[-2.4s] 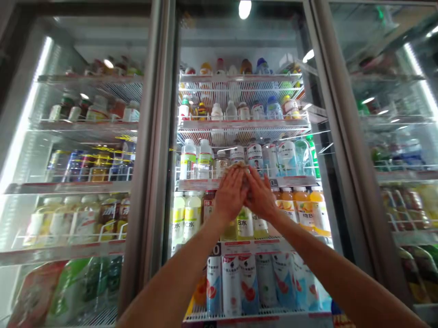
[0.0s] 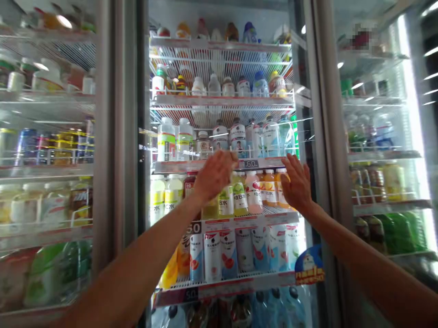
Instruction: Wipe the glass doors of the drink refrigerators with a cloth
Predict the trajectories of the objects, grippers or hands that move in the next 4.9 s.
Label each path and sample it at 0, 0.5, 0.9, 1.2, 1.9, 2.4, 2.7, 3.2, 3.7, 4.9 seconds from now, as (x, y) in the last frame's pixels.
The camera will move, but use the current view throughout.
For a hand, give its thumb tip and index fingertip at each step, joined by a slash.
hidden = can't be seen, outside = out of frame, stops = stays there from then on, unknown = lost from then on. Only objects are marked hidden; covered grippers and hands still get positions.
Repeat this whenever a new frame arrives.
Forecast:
small beige cloth: (229, 162) (280, 153) (302, 182) (283, 202) (222, 229) (175, 195) (191, 238) (194, 228) (281, 231) (210, 232)
left hand: (229, 175)/(236, 159) (281, 173)/(286, 158) (297, 200)/(309, 190) (273, 213)/(289, 204) (213, 235)/(227, 225) (178, 212)/(182, 196) (184, 249)/(196, 237) (191, 250)/(188, 233) (182, 272)/(171, 250) (170, 292)/(159, 270)
right hand: (282, 175)/(282, 157) (322, 186)/(321, 167) (335, 195)/(333, 177) (309, 202)/(306, 184) (247, 211)/(241, 193) (227, 215)/(219, 199) (223, 228)/(214, 211) (192, 266)/(183, 246) (263, 244)/(260, 229) (202, 261)/(191, 246)

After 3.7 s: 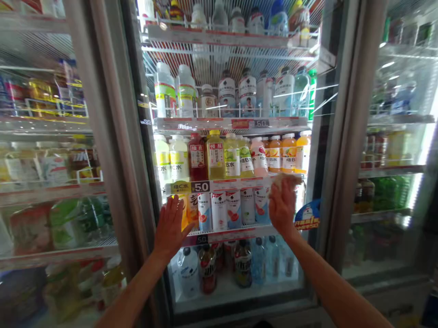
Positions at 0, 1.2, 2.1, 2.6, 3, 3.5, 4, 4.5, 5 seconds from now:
small beige cloth: (287, 183) (217, 186) (277, 212) (295, 195) (291, 190) (266, 189) (288, 176) (284, 169) (211, 184)
left hand: (193, 219)/(182, 200) (183, 233)/(172, 215) (191, 243)/(187, 226) (198, 235)/(189, 220) (204, 220)/(193, 203) (204, 219)/(192, 204) (205, 219)/(194, 203) (203, 220)/(192, 204) (187, 220)/(173, 203)
right hand: (267, 196)/(267, 182) (211, 210)/(200, 198) (264, 227)/(260, 215) (279, 211)/(284, 197) (277, 203)/(286, 189) (268, 203)/(269, 190) (277, 189)/(283, 174) (268, 186)/(277, 171) (216, 197)/(206, 183)

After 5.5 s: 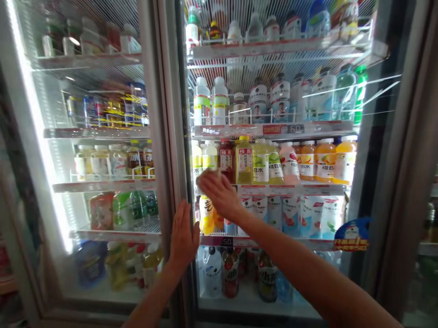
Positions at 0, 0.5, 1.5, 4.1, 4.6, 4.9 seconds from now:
small beige cloth: (209, 178) (224, 135) (244, 100) (294, 168) (346, 157) (315, 169)
left hand: (197, 221)/(190, 203) (198, 189)/(191, 170) (212, 156)/(204, 136) (243, 182)/(236, 161) (241, 177)/(237, 155) (240, 179)/(238, 160)
right hand: (210, 196)/(196, 184) (221, 163)/(210, 145) (238, 132)/(227, 115) (292, 178)/(286, 170) (323, 174)/(332, 156) (314, 184)/(314, 168)

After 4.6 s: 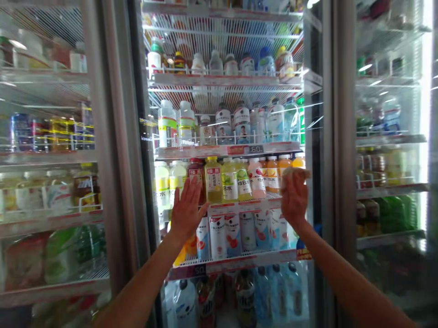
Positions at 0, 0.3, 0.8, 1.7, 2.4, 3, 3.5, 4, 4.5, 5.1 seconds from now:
small beige cloth: (294, 177) (273, 188) (317, 204) (286, 238) (290, 246) (240, 245) (233, 213) (205, 256) (202, 253) (190, 254)
left hand: (207, 202)/(200, 181) (206, 203)/(201, 185) (217, 227)/(212, 210) (228, 253)/(223, 235) (222, 269)/(221, 252) (205, 272)/(201, 253) (192, 269)/(183, 251) (186, 271)/(177, 252) (201, 275)/(199, 254) (191, 260)/(185, 243)
right hand: (280, 192)/(283, 177) (274, 201)/(271, 188) (296, 213)/(305, 201) (282, 252)/(283, 239) (277, 264)/(279, 250) (242, 260)/(229, 249) (231, 246)/(220, 234) (210, 268)/(198, 258) (205, 283)/(197, 276) (252, 245)/(246, 234)

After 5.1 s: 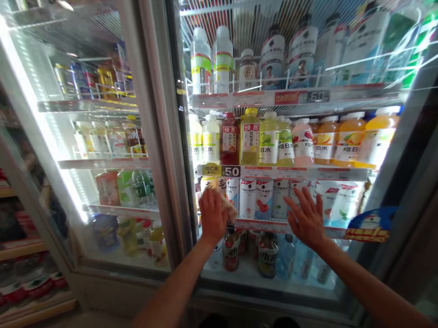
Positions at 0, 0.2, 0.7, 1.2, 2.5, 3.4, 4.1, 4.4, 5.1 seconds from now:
small beige cloth: (222, 205) (231, 215) (202, 165) (230, 164) (256, 111) (354, 130) (410, 130) (392, 87) (292, 61)
left hand: (223, 210)/(218, 194) (232, 221)/(243, 211) (210, 179)/(208, 162) (228, 169)/(236, 153) (262, 128)/(265, 105) (360, 143)/(379, 121) (412, 142)/outside (400, 77)/(424, 49) (290, 56)/(300, 29)
right hand: (288, 211)/(286, 197) (290, 211)/(285, 198) (294, 187)/(295, 170) (284, 184)/(276, 169) (324, 147)/(335, 119) (426, 141)/outside outside outside (367, 71)/(384, 26)

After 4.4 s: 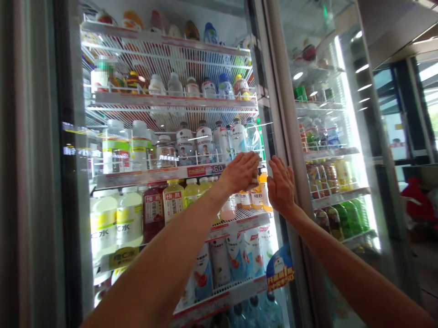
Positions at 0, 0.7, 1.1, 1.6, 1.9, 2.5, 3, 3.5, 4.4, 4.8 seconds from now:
small beige cloth: (250, 170) (187, 157) (129, 155) (106, 178) (105, 215) (141, 255) (179, 216) (215, 209) (234, 201) (284, 196)
left hand: (250, 166)/(256, 152) (184, 156)/(188, 140) (132, 158)/(134, 140) (113, 192)/(111, 169) (115, 230)/(113, 207) (145, 264)/(158, 239) (181, 223)/(189, 203) (215, 218)/(223, 200) (240, 212)/(236, 186) (190, 252)/(183, 230)
right hand: (269, 177)/(268, 159) (230, 166)/(227, 148) (208, 165)/(203, 149) (191, 180)/(182, 166) (185, 195)/(177, 181) (192, 215)/(180, 198) (217, 213)/(208, 197) (244, 211)/(238, 194) (238, 214)/(234, 195) (267, 200)/(271, 185)

